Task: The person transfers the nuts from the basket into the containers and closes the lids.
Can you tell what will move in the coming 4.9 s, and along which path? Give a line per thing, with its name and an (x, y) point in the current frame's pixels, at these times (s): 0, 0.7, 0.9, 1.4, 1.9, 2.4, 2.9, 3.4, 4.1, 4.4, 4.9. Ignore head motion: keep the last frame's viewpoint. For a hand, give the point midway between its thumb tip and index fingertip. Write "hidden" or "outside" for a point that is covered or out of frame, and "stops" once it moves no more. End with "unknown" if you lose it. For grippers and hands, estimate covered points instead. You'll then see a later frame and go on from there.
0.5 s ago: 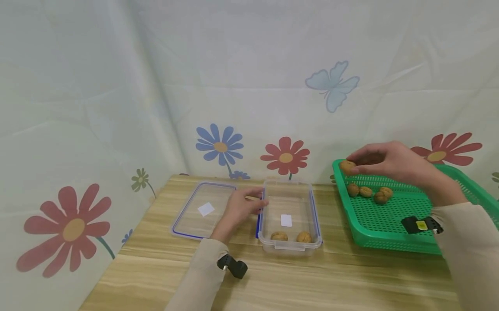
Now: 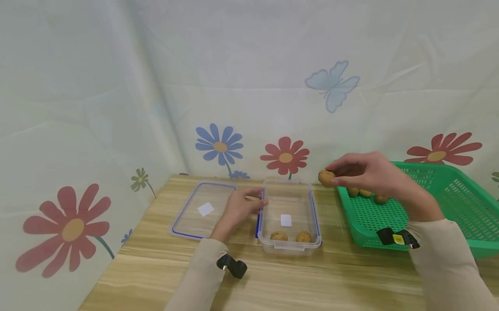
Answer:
brown walnut: (326, 178) (303, 201) (301, 204) (295, 220) (291, 232) (290, 237) stops
right hand: (323, 177) (300, 198) (297, 202) (289, 217) (285, 230) (285, 234) (286, 236) (284, 229) (302, 194) (317, 178) (337, 165)

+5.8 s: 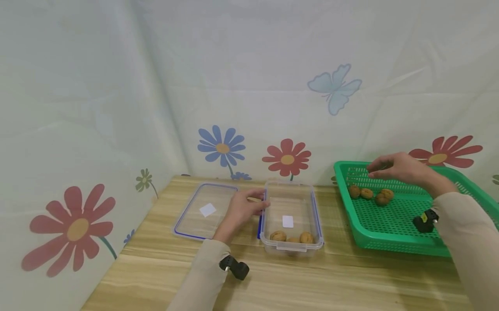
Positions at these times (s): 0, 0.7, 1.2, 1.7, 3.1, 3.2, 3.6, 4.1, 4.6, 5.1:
brown walnut: (382, 200) (382, 200) (383, 201) (384, 203) (368, 175) (366, 174) (359, 173) (347, 180) (328, 188) (305, 198)
right hand: (360, 173) (368, 187) (371, 195) (373, 200) (359, 174) (356, 174) (350, 172) (340, 179) (323, 187) (300, 195)

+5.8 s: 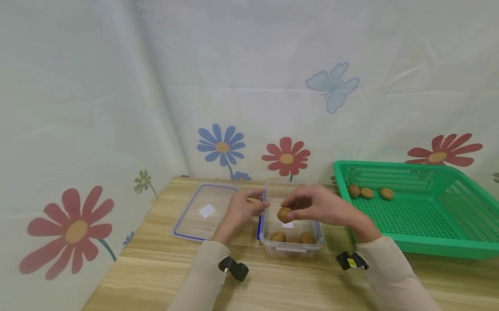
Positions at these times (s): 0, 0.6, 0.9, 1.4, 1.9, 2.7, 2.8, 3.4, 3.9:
brown walnut: (285, 214) (279, 229) stops
right hand: (279, 211) (273, 226) (271, 231) (270, 233) (268, 233) (270, 230) (271, 227) (284, 208) (306, 187)

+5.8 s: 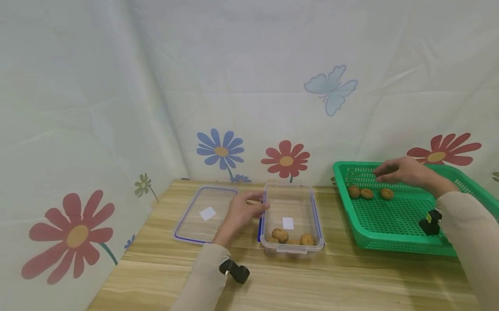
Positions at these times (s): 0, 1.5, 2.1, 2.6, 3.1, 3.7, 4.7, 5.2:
brown walnut: (387, 194) (387, 194) (386, 198) (384, 196) (378, 186) (369, 179) (339, 187) (321, 195)
right hand: (367, 176) (378, 188) (377, 194) (375, 192) (368, 184) (358, 177) (330, 186) (314, 195)

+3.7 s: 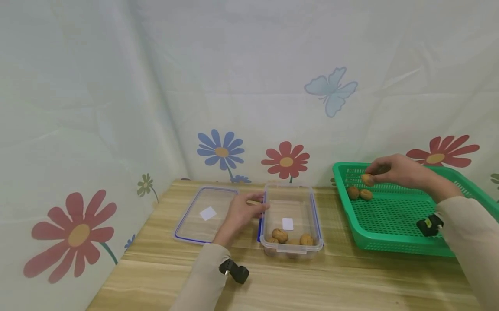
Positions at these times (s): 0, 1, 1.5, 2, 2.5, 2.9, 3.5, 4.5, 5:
brown walnut: (368, 180) (339, 187) (321, 195) (307, 204) (298, 212) (293, 221) (291, 231) stops
right hand: (358, 178) (330, 187) (314, 196) (301, 203) (291, 210) (287, 219) (283, 228) stops

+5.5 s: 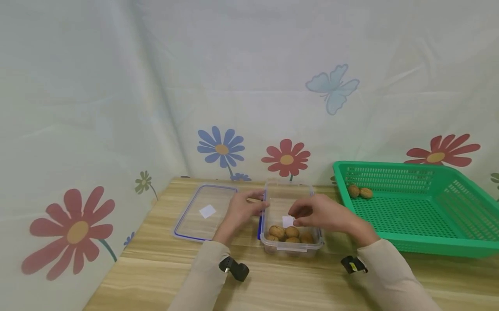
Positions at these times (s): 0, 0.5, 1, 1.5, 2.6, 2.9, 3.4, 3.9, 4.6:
right hand: (285, 219) (307, 200) (333, 178) (342, 171) (355, 178) (357, 182) (358, 186) (359, 193) (357, 191)

